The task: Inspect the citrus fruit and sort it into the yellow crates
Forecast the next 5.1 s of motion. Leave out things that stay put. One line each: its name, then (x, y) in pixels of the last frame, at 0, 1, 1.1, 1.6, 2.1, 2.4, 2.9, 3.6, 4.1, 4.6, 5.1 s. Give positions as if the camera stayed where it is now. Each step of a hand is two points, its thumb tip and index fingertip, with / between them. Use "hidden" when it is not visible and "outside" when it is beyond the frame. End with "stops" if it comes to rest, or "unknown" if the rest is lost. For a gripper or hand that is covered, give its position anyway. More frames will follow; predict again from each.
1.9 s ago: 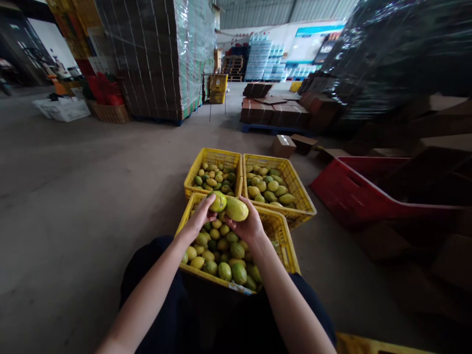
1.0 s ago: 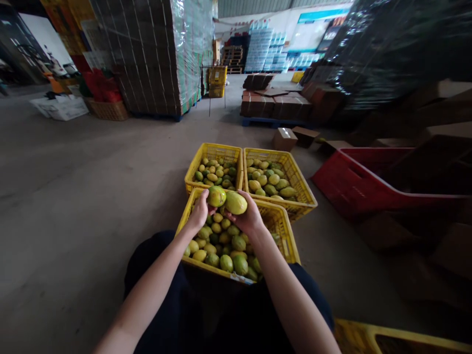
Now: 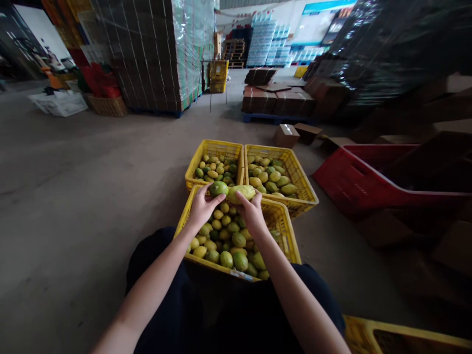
small green lemon: (218, 189) (221, 192) (220, 192) (221, 193) (221, 190) (227, 193) (225, 194) (228, 197) (229, 198) (226, 195) (222, 195)
large bumpy pale yellow-green lemon: (240, 194) (239, 194) (238, 195) (239, 196) (242, 194) (249, 192) (249, 194) (250, 195) (250, 195) (244, 203) (240, 201)
left hand: (225, 194)/(216, 183) (228, 200)/(219, 185) (228, 199)/(219, 184) (227, 200)/(219, 186) (220, 189)/(220, 190) (229, 198)/(228, 198) (235, 202)/(227, 193) (236, 208)/(228, 187) (238, 212)/(229, 188) (219, 186)/(233, 200) (217, 190)/(222, 189)
right hand: (236, 191)/(248, 188) (235, 204)/(241, 181) (236, 205)/(240, 182) (239, 205)/(240, 185) (234, 203)/(247, 187) (239, 198)/(255, 184) (241, 201)/(254, 184) (245, 203)/(254, 184) (246, 203)/(255, 184) (248, 191)/(241, 196) (247, 191)/(236, 195)

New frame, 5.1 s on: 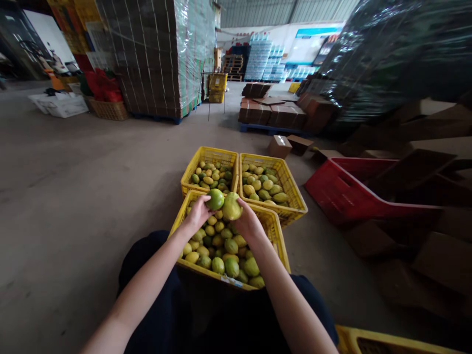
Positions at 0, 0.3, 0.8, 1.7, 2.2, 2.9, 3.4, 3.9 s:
small green lemon: (215, 200) (211, 198) (212, 202) (209, 197) (210, 200) (210, 216) (209, 209) (227, 282)
large bumpy pale yellow-green lemon: (232, 206) (238, 207) (237, 208) (233, 210) (236, 207) (240, 225) (237, 212) (264, 211)
left hand: (210, 195)/(215, 194) (208, 189)/(210, 192) (203, 185)/(216, 190) (202, 190)/(211, 187) (204, 192)/(213, 189) (211, 200)/(213, 204) (206, 200)/(213, 195) (238, 264)/(240, 261)
right hand: (237, 197)/(228, 201) (243, 194)/(238, 197) (242, 196)/(233, 198) (237, 200)/(231, 194) (241, 197)/(233, 197) (242, 208)/(234, 208) (243, 202)/(237, 196) (274, 205)/(267, 195)

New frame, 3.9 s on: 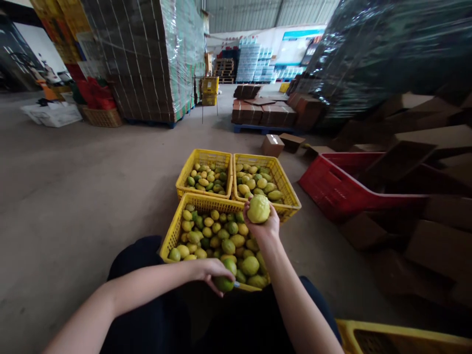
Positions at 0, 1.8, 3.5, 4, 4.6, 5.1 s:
large bumpy pale yellow-green lemon: (258, 208) (255, 190) stops
smooth round yellow lemon: hidden hidden (204, 245) (208, 236) (212, 225) (266, 218)
left hand: (234, 263)/(236, 260) (195, 244)/(199, 242) (205, 246)/(205, 241) unknown
right hand: (265, 202)/(259, 193) (258, 214)/(253, 208) (253, 211)/(254, 210) (255, 213)/(256, 212) (259, 212)/(258, 214) (269, 207)/(264, 209)

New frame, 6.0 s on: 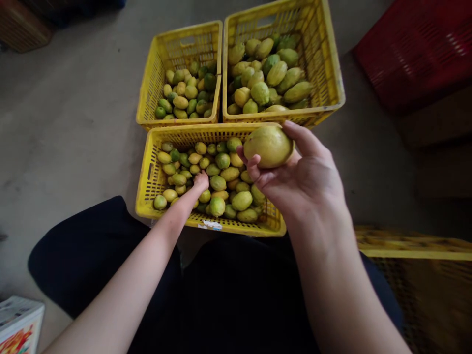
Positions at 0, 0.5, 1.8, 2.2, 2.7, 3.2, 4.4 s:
smooth round yellow lemon: (268, 147) (268, 142) (168, 145) (168, 153) (162, 160) (141, 157) (116, 135)
large oblong green lemon: hidden hidden (128, 138) (128, 141) (116, 165) (87, 182) (114, 173)
left hand: (210, 172)/(206, 173) (201, 172)/(192, 171) (101, 126)/(126, 114) (107, 128)/(127, 117) (94, 130)/(117, 143) (49, 143)/(100, 161) (102, 135)/(115, 121)
right hand: (280, 120)/(274, 126) (278, 116)/(267, 122) (163, 111)/(166, 126) (164, 123)/(163, 133) (158, 124)/(159, 134) (134, 124)/(137, 130) (104, 190)/(97, 149)

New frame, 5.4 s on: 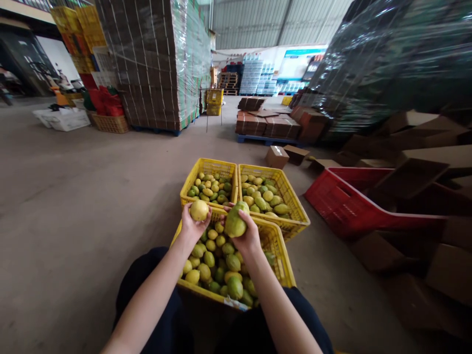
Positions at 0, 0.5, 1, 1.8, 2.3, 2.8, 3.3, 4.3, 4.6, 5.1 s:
smooth round yellow lemon: (199, 210) (205, 218) (204, 219) (204, 219) (204, 219) (205, 214) (210, 207) (202, 216) stops
large oblong green lemon: (237, 219) (232, 226) (230, 227) (230, 228) (230, 227) (227, 219) (236, 210) (226, 214) (228, 214) (233, 217)
left hand: (194, 201)/(201, 201) (202, 202)/(205, 207) (203, 203)/(205, 208) (204, 205)/(205, 207) (202, 205)/(205, 206) (199, 211)/(203, 201) (202, 201)/(209, 196) (196, 208)/(202, 204) (198, 203)/(203, 202) (200, 204)/(207, 202)
right hand: (237, 210)/(233, 206) (239, 206)/(229, 215) (236, 208)/(227, 216) (234, 208)/(228, 214) (233, 208)/(227, 213) (231, 213)/(225, 208) (243, 204)/(233, 202) stops

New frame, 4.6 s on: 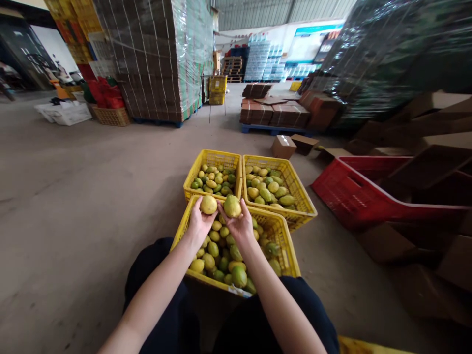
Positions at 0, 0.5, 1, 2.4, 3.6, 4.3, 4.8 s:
smooth round yellow lemon: (209, 205) (207, 206) (207, 208) (200, 202) (192, 201) (198, 202) (205, 201)
large oblong green lemon: (232, 206) (238, 209) (236, 216) (236, 209) (238, 212) (236, 208) (228, 207)
left hand: (202, 196)/(207, 194) (204, 196)/(211, 194) (204, 194)/(211, 193) (194, 193)/(202, 190) (185, 191)/(197, 190) (191, 191)/(203, 190) (198, 194)/(204, 191)

